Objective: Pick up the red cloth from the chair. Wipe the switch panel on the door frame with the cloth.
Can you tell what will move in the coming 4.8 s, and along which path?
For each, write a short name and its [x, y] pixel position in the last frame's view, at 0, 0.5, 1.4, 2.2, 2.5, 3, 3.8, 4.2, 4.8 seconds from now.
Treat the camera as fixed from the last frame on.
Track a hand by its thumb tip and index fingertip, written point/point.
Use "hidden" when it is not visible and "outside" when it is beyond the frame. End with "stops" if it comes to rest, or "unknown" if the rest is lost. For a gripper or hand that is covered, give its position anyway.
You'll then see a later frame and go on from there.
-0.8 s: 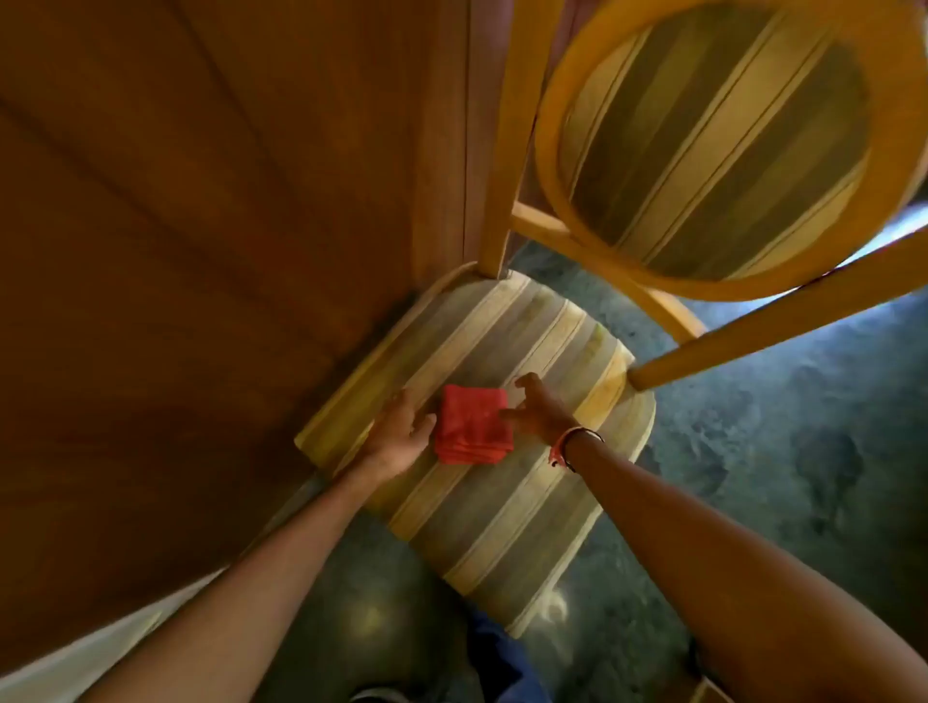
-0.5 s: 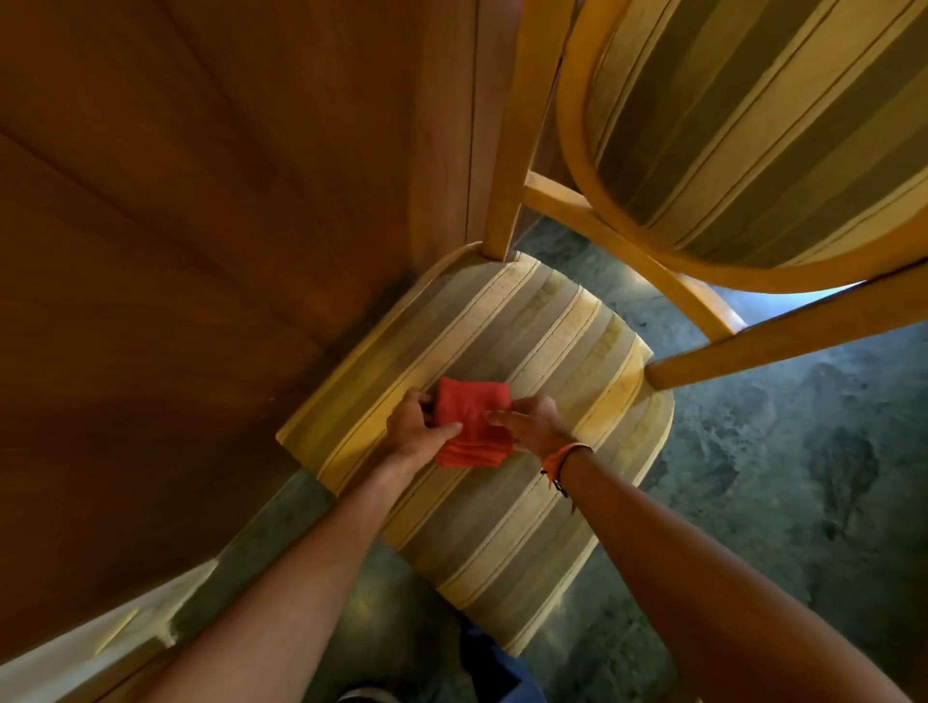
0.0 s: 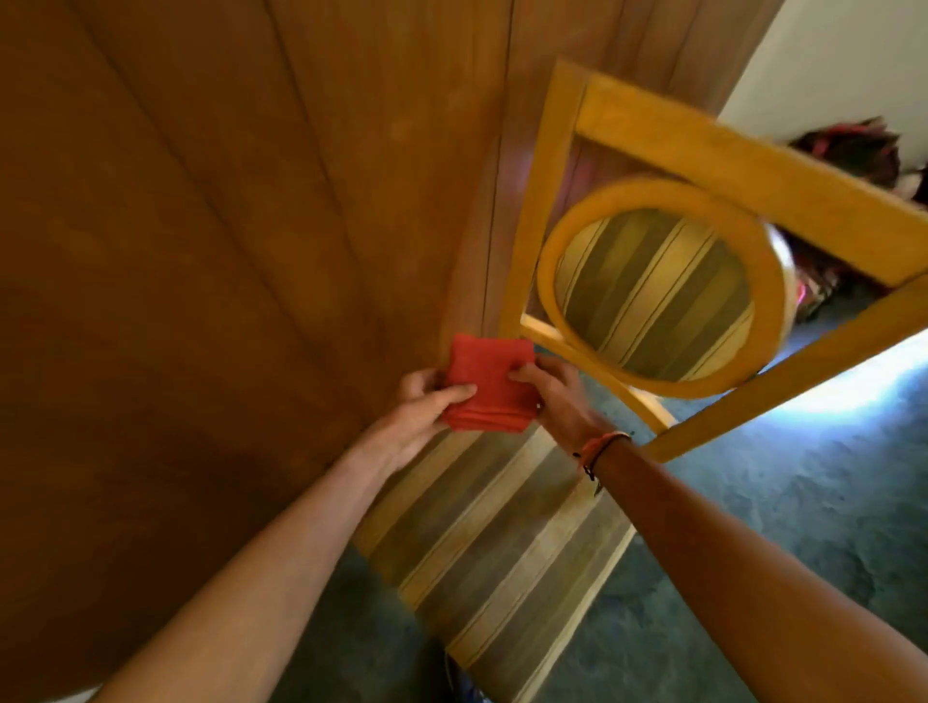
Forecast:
folded red cloth: [490, 383] outside hidden hidden hidden hidden hidden hidden hidden
left hand: [476, 392]/[469, 375] outside unknown
right hand: [507, 375]/[499, 367] outside unknown

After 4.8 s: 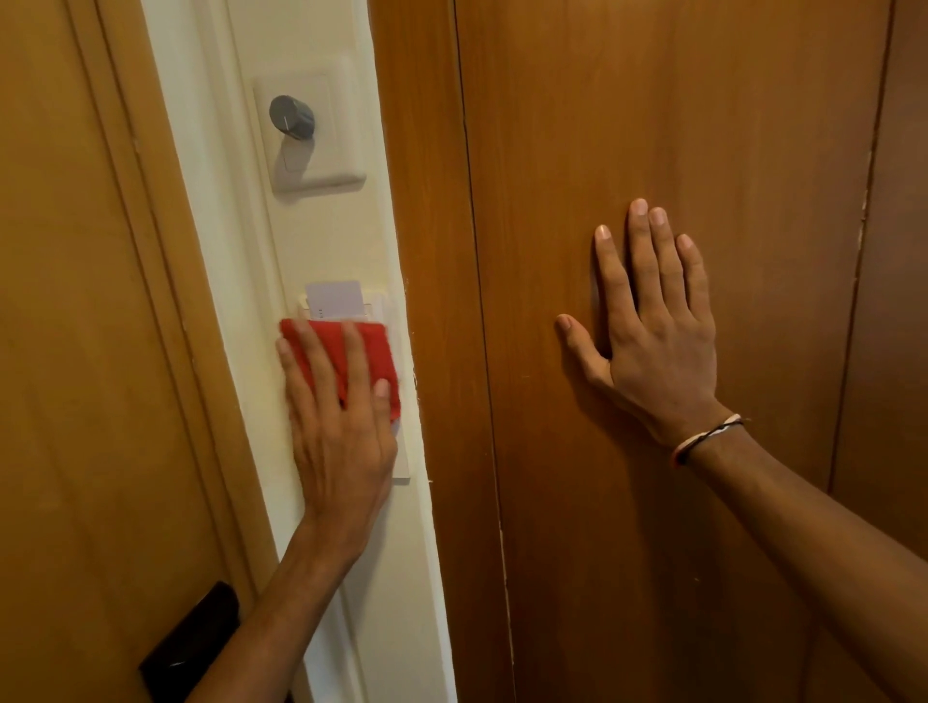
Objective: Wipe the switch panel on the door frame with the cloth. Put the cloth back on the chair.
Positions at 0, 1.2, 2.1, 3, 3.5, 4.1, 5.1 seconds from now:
folded red cloth: [342, 370] [351, 418] [322, 368] [326, 395] [330, 408] [418, 382] outside
left hand: [379, 381]/[336, 330] [392, 431]/[354, 382] [341, 369]/[298, 318] [365, 389]/[271, 334] [369, 407]/[282, 355] [419, 377]/[385, 321] outside
right hand: [569, 306]/[619, 220] [568, 311]/[618, 224] [570, 309]/[619, 224] [449, 354]/[463, 321] [353, 375]/[390, 356] [458, 330]/[455, 322] outside

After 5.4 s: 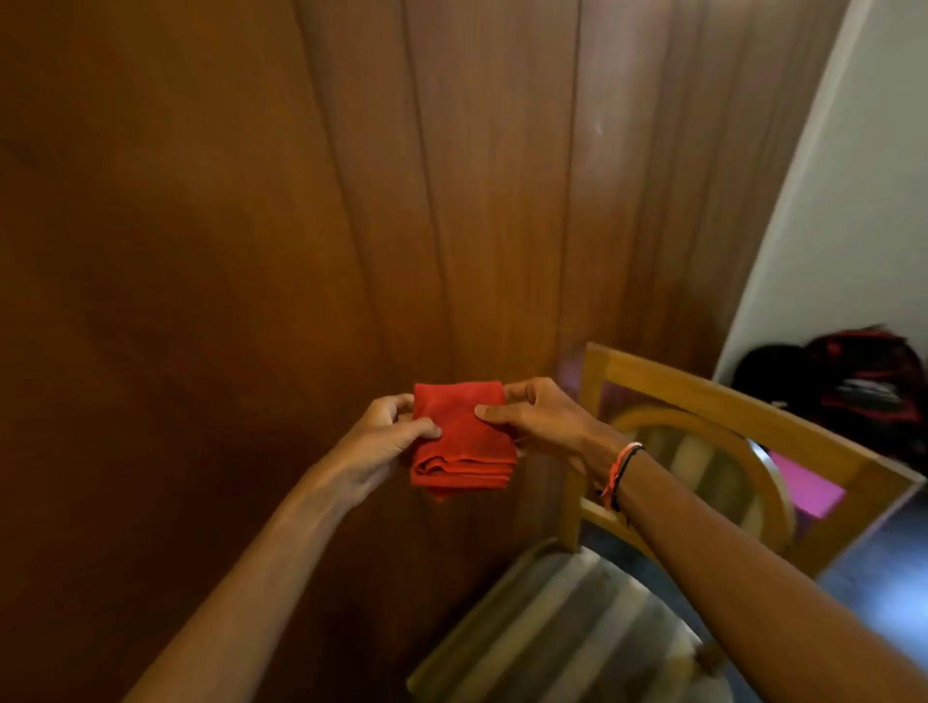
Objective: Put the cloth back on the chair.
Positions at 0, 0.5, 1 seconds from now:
folded red cloth: [463, 436] [563, 649] outside
left hand: [437, 437]/[441, 412] [548, 636]/[538, 616] [558, 702]/[534, 685]
right hand: [476, 413]/[478, 415] [576, 636]/[579, 627] [584, 699]/[598, 697]

